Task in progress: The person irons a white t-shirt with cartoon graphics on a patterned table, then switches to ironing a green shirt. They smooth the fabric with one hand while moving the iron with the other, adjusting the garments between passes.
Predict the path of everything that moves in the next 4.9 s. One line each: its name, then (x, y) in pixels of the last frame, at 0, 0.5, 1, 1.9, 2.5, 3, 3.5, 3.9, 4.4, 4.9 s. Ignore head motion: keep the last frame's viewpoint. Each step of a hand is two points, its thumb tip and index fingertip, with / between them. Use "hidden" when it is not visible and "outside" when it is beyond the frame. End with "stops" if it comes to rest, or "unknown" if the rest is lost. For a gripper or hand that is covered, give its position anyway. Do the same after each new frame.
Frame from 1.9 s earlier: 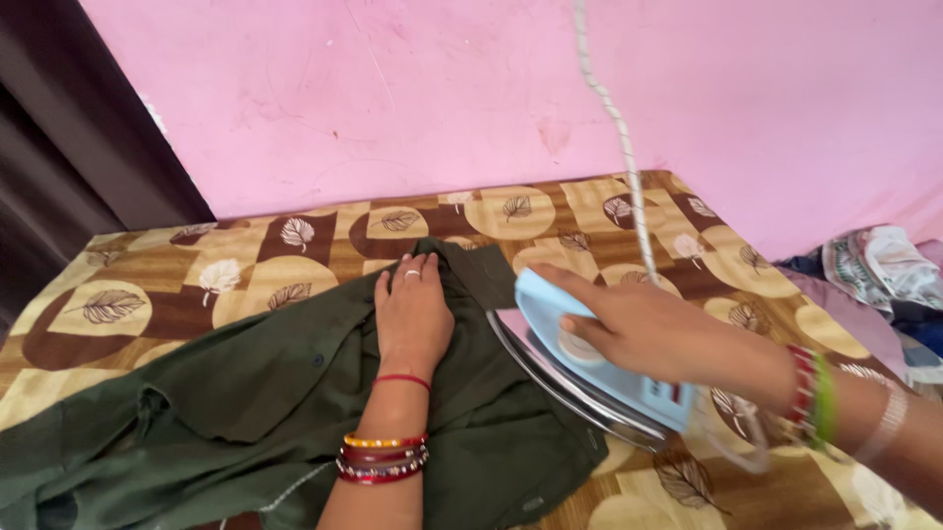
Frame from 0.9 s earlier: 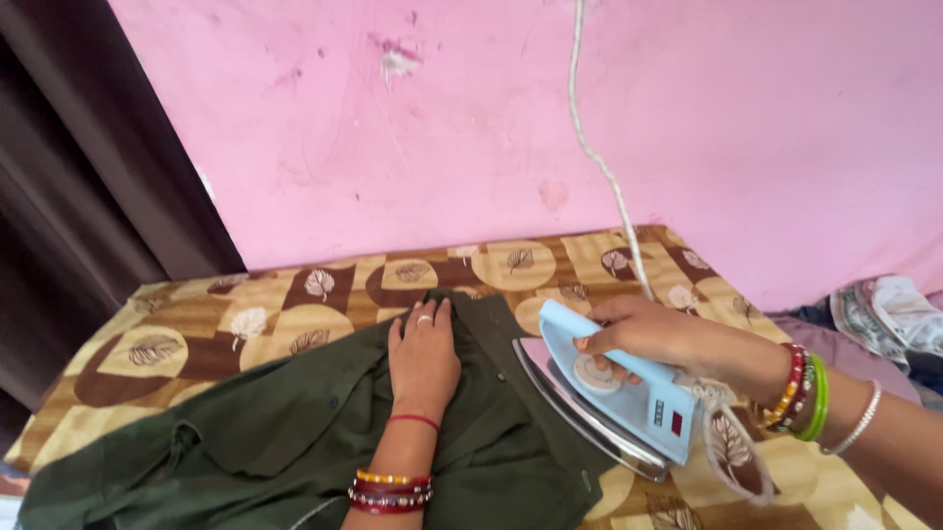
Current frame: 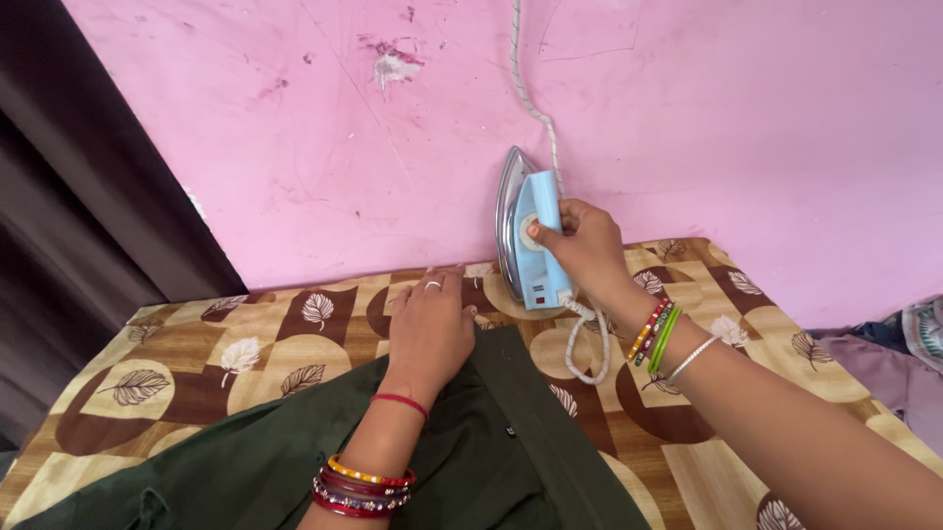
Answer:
light blue clothes iron: (533, 238) (509, 279) stops
dark green shirt: (354, 449) (354, 449) (354, 449) (255, 517) outside (133, 491) (97, 387) outside hidden (272, 404)
left hand: (470, 309)/(458, 269) (474, 373)/(464, 315) (501, 485)/(505, 424) (342, 424)/(339, 383) outside outside outside unknown
right hand: (531, 228)/(539, 219) (568, 318)/(576, 268) outside/(544, 483) (436, 426)/(444, 385) (197, 524)/(224, 415) (302, 336)/(315, 310) (265, 89)/(315, 126) unknown

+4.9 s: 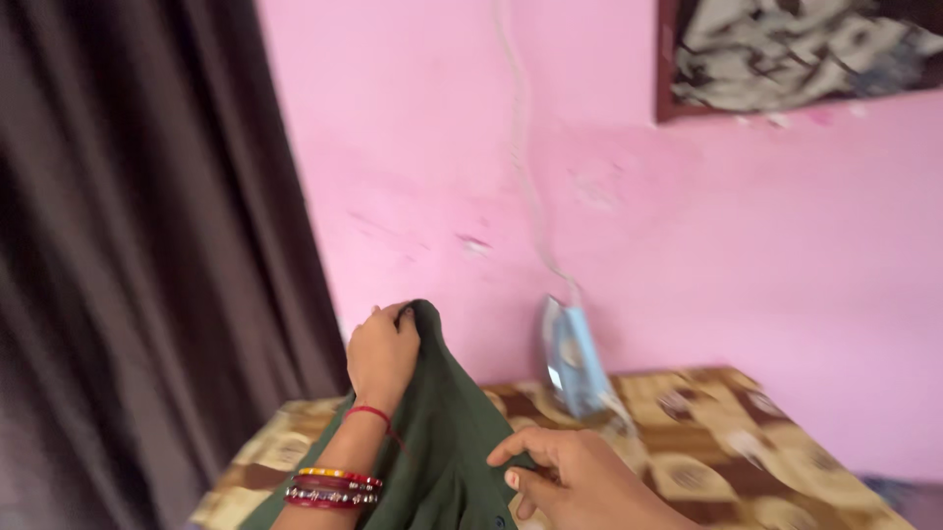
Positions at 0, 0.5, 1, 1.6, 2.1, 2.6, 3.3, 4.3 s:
light blue clothes iron: (573, 358) (573, 358) (573, 358) (573, 358) (584, 361) (669, 355) (662, 508) (600, 436)
dark green shirt: (420, 449) (491, 517) (484, 521) stops
left hand: (406, 308)/(407, 304) (587, 420)/(577, 414) (610, 474)/(601, 451) (613, 487)/(595, 446) (605, 479)/(589, 445) (602, 479)/(589, 447) (581, 471)/(576, 445) (575, 474)/(560, 445)
right hand: (508, 480)/(498, 472) outside outside/(645, 519) (644, 519)/(639, 468) (593, 359)/(602, 354) (671, 341)/(686, 338) (639, 466)/(629, 420) (587, 400)/(584, 368)

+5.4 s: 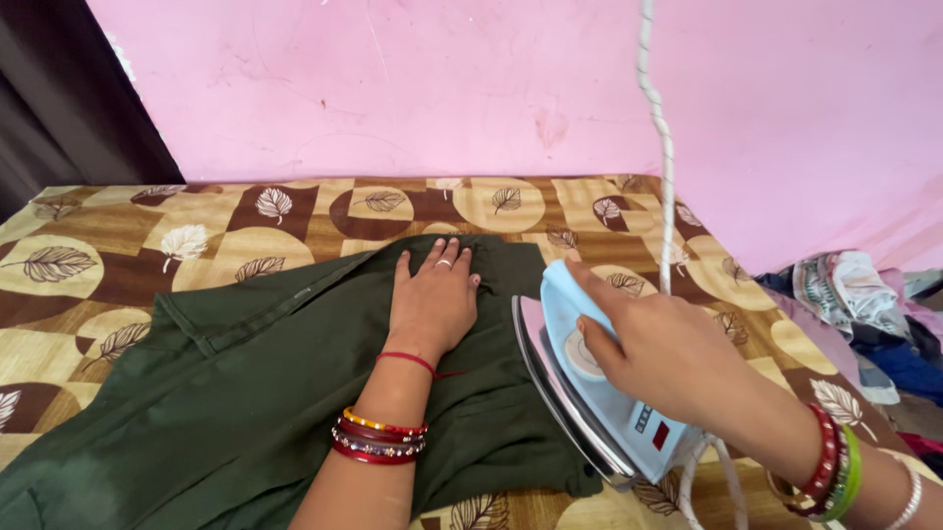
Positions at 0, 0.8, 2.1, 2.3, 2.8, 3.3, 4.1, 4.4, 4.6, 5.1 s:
light blue clothes iron: (597, 380) (623, 411) (597, 389) (572, 420) (578, 312) (584, 346) (553, 283) (583, 306) (581, 291) (521, 144)
left hand: (472, 277)/(464, 249) (451, 295)/(443, 257) (401, 311)/(402, 281) (403, 309)/(404, 276) (407, 310)/(406, 278) (467, 283)/(454, 253) (464, 284)/(451, 251) (465, 282)/(445, 247) (458, 274)/(433, 238) (435, 261)/(416, 233)
right hand: (586, 325)/(576, 256) (604, 367)/(566, 284) (602, 362)/(614, 325) (583, 387)/(590, 349) (556, 263)/(584, 252) (556, 278)/(580, 289) (535, 229)/(555, 226) (555, 251)/(579, 273) (556, 239)/(573, 252) (525, 131)/(543, 129)

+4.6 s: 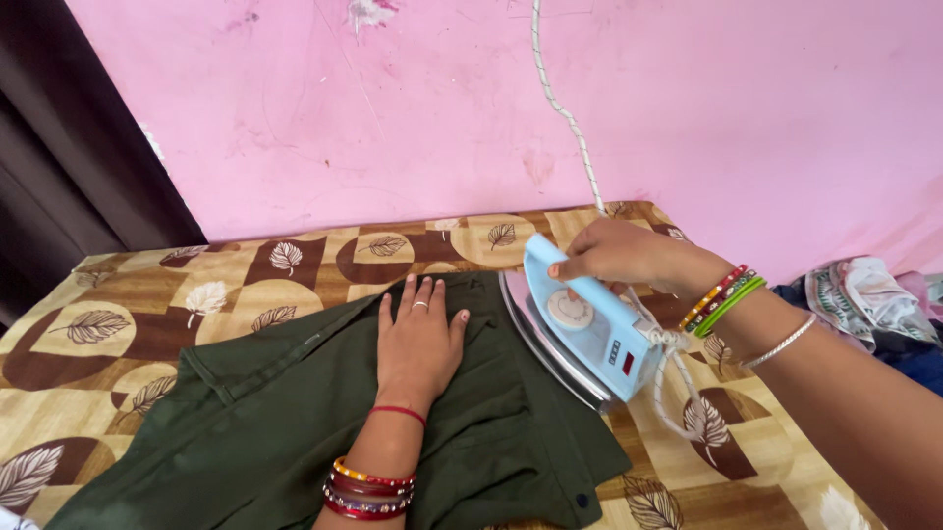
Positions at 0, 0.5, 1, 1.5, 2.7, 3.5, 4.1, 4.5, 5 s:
light blue clothes iron: (579, 322) (504, 176) (492, 168) (472, 173) stops
dark green shirt: (346, 412) (346, 412) (346, 412) (346, 412) (346, 412) (313, 418) (288, 341) (252, 338) (226, 398)
left hand: (461, 311)/(436, 278) (439, 301)/(420, 275) (434, 302)/(417, 275) (436, 300)/(418, 273) (407, 457)/(397, 417) (283, 515)/(267, 498) (60, 284)/(82, 296) outside (57, 280)/(77, 283)
right hand: (553, 272)/(571, 283) (517, 172)/(534, 168) (506, 171)/(522, 165) (537, 182)/(564, 143) (507, 467)/(482, 405) (447, 431)/(456, 412) (417, 278)/(437, 273) (425, 218)/(422, 208) (357, 298)/(363, 269)

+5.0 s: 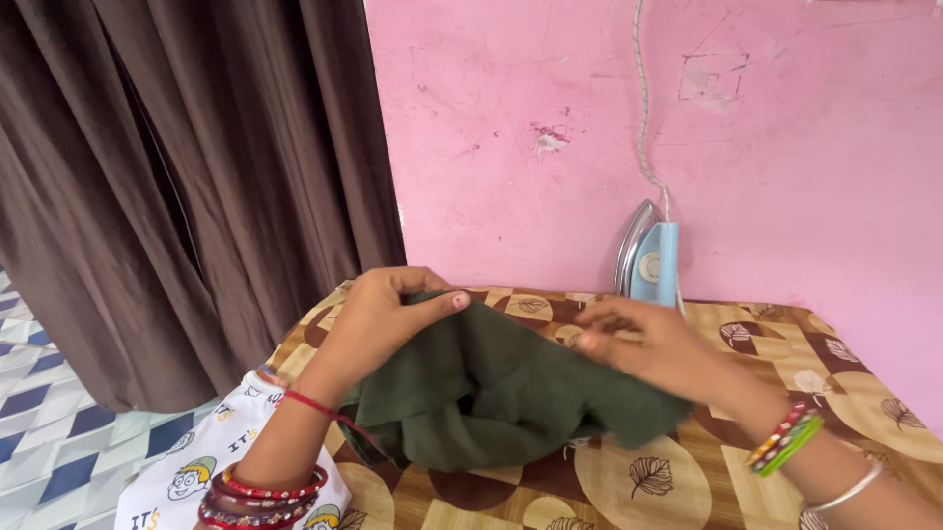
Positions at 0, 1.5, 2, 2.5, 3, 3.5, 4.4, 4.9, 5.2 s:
dark green shirt: (486, 390) (694, 351) (838, 322) (810, 423) (692, 425) (674, 435) stops
left hand: (463, 298)/(455, 302) (381, 284)/(375, 282) (454, 256)/(459, 256) (432, 326)/(422, 329) (371, 394)/(353, 391) (391, 404)/(382, 379) (368, 446)/(349, 412) (426, 424)/(411, 391) (433, 437)/(399, 395)
right hand: (585, 343)/(584, 326) (841, 252)/(826, 251) outside (812, 300)/(793, 305) (693, 346)/(701, 333) (610, 372)/(611, 347) (539, 422)/(538, 381) (481, 434)/(492, 389) (535, 421)/(562, 370)

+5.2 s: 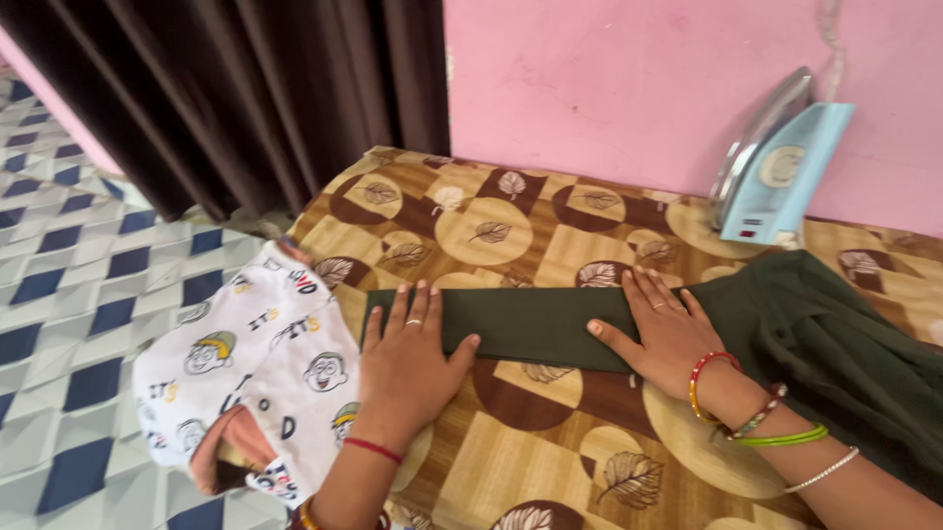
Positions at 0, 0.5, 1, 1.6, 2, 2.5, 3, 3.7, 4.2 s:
light blue clothes iron: (778, 165) (778, 165) (789, 165) (734, 302) (841, 190) (890, 108) outside outside (685, 208)
dark green shirt: (766, 339) (766, 339) (766, 339) (766, 339) (766, 339) (766, 339) (859, 363) (867, 398) (822, 363)
left hand: (470, 338)/(428, 287) (657, 240)/(627, 184) (679, 218)/(648, 168) (594, 318)/(575, 281) (659, 357)/(643, 300) (824, 335)/(788, 278) (752, 320)/(785, 289) (698, 318)/(700, 288) (520, 291)/(513, 261)
right hand: (592, 329)/(628, 271) (780, 213)/(825, 182) (800, 168)/(815, 160) (751, 247)/(734, 206) (884, 119)/(877, 58) outside outside outside (695, 146)/(685, 162)

